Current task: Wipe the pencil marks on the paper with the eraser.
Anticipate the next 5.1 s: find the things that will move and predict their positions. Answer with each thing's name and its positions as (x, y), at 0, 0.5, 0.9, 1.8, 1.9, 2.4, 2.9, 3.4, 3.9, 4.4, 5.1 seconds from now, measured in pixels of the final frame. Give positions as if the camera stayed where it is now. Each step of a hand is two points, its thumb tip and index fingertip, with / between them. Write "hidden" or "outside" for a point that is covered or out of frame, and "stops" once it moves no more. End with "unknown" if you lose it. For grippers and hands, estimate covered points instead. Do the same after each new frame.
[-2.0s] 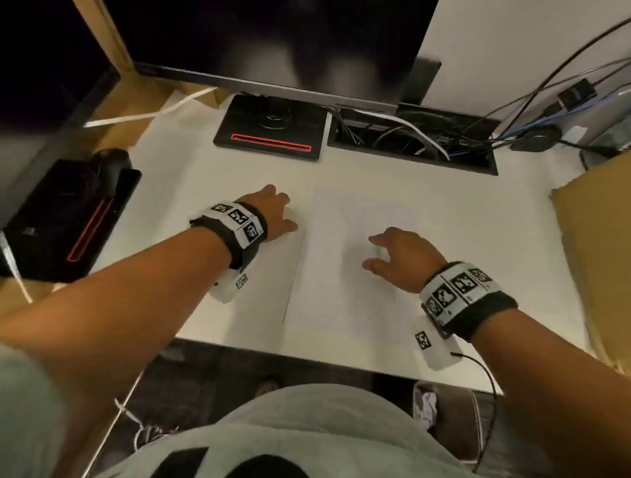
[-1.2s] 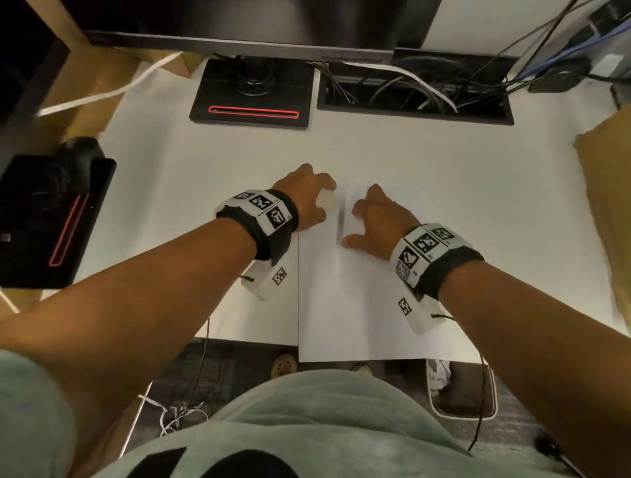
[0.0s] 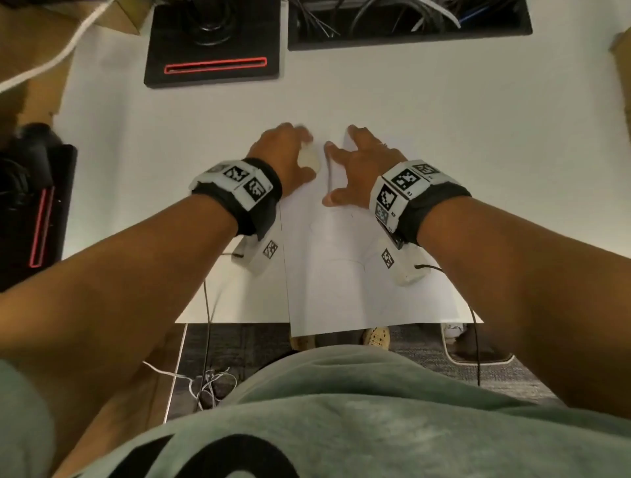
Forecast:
white eraser: (309, 157) (312, 178) (308, 157) (306, 157) (321, 173) (317, 164) (319, 166) (320, 163) (329, 185) (330, 197) (324, 175)
white sheet of paper: (360, 227) (361, 226) (359, 224) (360, 221) (360, 221) (319, 232) (318, 227) (317, 224) stops
left hand: (315, 169)/(309, 139) (319, 185)/(313, 159) (317, 166)/(306, 144) (313, 165)/(303, 143) (323, 175)/(315, 153) (314, 175)/(324, 151) (326, 176)/(316, 152) (327, 171)/(315, 149) (334, 189)/(327, 165) (335, 203)/(332, 179) (330, 182)/(323, 160)
right hand: (324, 199)/(330, 138) (324, 200)/(330, 137) (324, 204)/(330, 139) (326, 209)/(331, 138) (326, 208)/(331, 138) (335, 205)/(337, 141) (338, 211)/(335, 142) (338, 216)/(335, 141) stops

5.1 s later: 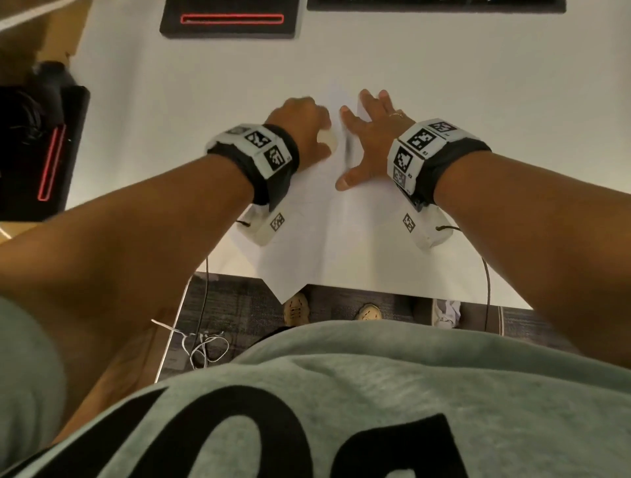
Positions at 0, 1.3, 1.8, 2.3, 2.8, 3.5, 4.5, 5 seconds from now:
white eraser: (326, 140) (318, 145) (310, 163) (302, 150) (309, 173) (304, 157) (310, 173) (308, 157)
white sheet of paper: (312, 189) (308, 150) (295, 148) (296, 140) (298, 139) (298, 135) (300, 132) (353, 143)
left hand: (332, 147)/(327, 124) (319, 152)/(318, 125) (311, 170)/(309, 144) (307, 158)/(302, 134) (312, 177)/(309, 152) (310, 167)/(305, 140) (314, 179)/(312, 155) (304, 163)/(312, 139)
right hand: (337, 188)/(346, 107) (331, 198)/(346, 129) (318, 205)/(322, 128) (317, 207)/(319, 127) (318, 209)/(320, 125) (318, 208)/(322, 124) (318, 209)/(324, 122) (335, 202)/(369, 160)

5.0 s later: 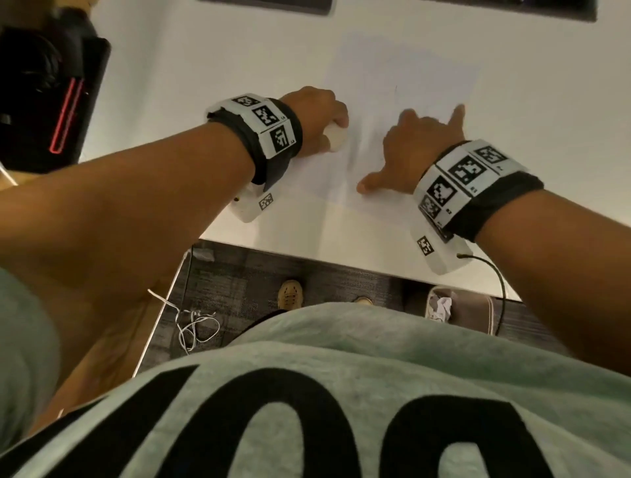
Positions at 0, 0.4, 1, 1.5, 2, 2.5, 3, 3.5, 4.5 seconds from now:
white eraser: (334, 136) (328, 143) (328, 151) (327, 148) (320, 163) (326, 153) (330, 148) (331, 154) (322, 141)
white sheet of paper: (383, 126) (378, 117) (381, 118) (381, 118) (381, 118) (409, 139) (419, 165) (419, 162) (418, 159)
left hand: (330, 142)/(340, 119) (329, 153)/(328, 126) (329, 159)/(330, 135) (328, 159)/(329, 133) (323, 171)/(325, 146) (326, 161)/(332, 136) (332, 153)/(331, 127) (333, 159)/(330, 134) (330, 151)/(321, 128)
right hand: (359, 184)/(395, 146) (332, 186)/(349, 117) (332, 197)/(348, 115) (332, 195)/(348, 114) (331, 197)/(348, 114) (346, 193)/(376, 119) (339, 193)/(343, 121) (337, 193)/(343, 116) (333, 193)/(340, 114)

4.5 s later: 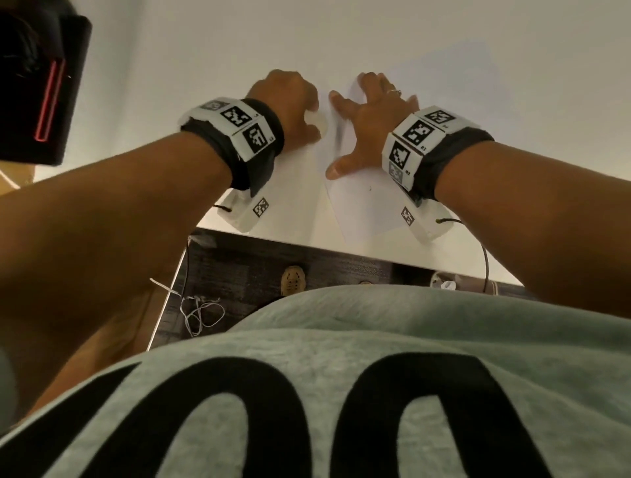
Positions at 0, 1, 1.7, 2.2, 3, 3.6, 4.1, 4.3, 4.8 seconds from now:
white eraser: (314, 121) (323, 138) (327, 143) (317, 121) (322, 141) (326, 133) (326, 146) (327, 143) (320, 133)
white sheet of paper: (416, 138) (414, 139) (414, 157) stops
left hand: (323, 131)/(313, 107) (329, 144)/(323, 118) (329, 149)/(325, 122) (325, 133)/(318, 106) (328, 149)/(324, 123) (332, 146)/(332, 119) (332, 156)/(330, 129) (333, 150)/(331, 123) (326, 144)/(323, 116)
right hand: (327, 176)/(334, 91) (325, 172)/(335, 87) (333, 181)/(338, 92) (331, 183)/(337, 91) stops

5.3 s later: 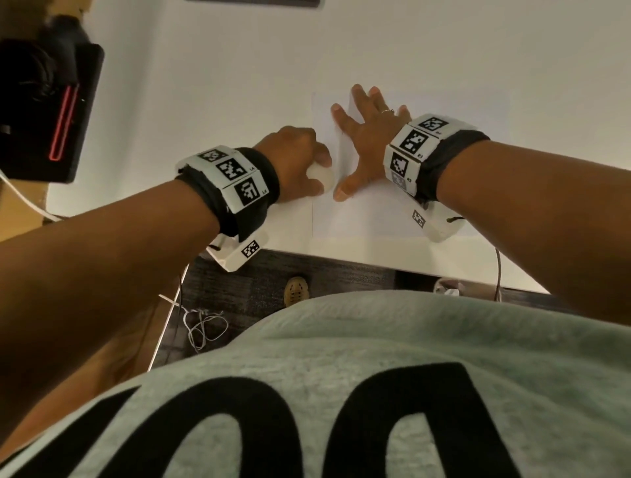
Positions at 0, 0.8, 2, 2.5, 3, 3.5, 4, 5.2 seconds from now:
white eraser: (319, 176) (326, 173) (328, 178) (326, 157) (327, 150) (332, 161) (340, 156) (347, 145)
white sheet of paper: (412, 163) (410, 149) (410, 150) (410, 150) (408, 203) (407, 196) (403, 198) (399, 196)
left hand: (323, 186)/(326, 161) (330, 180)/(329, 155) (333, 186)/(329, 161) (332, 167)/(325, 141) (327, 156)/(332, 130) (336, 165)/(334, 139) (344, 160)/(339, 135) (352, 159)/(354, 94)
right hand: (335, 201)/(336, 104) (336, 203)/(337, 126) (335, 204)/(337, 126) (336, 203)/(338, 126) (358, 187)/(384, 138) (343, 194)/(344, 122) (342, 190)/(347, 114) (363, 136)/(363, 139)

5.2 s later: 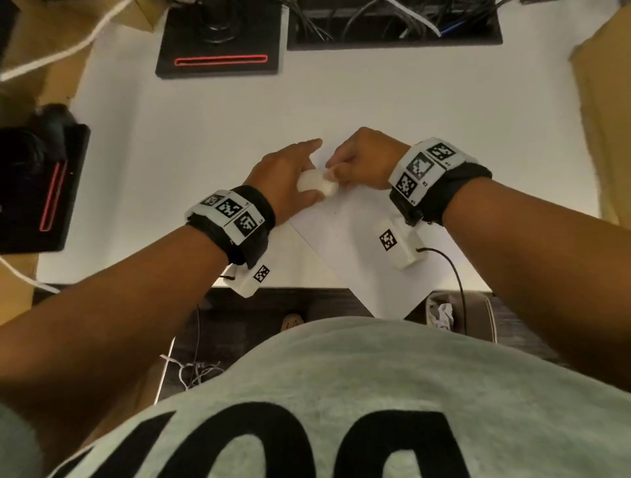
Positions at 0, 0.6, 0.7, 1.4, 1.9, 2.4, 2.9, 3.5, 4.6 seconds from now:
white eraser: (317, 183) (405, 196) (405, 191) (379, 185) (383, 183) (384, 205) (384, 204) (385, 211) (376, 194)
white sheet of paper: (370, 222) (374, 209) (377, 206) (376, 193) (375, 191) (376, 190) (376, 191) (378, 188) (386, 193)
left hand: (322, 195)/(316, 141) (341, 222)/(340, 179) (346, 221)/(347, 175) (354, 227)/(368, 159) (355, 227)/(368, 157) (355, 225)/(367, 155) (355, 225)/(367, 155) (354, 222)/(366, 152) (365, 236)/(363, 163)
right hand: (329, 175)/(331, 176) (411, 196)/(407, 190) (409, 190)/(407, 184) (377, 184)/(377, 183) (380, 178)/(378, 177) (381, 198)/(376, 195) (382, 197)/(377, 193) (381, 203)/(376, 200) (375, 190)/(367, 188)

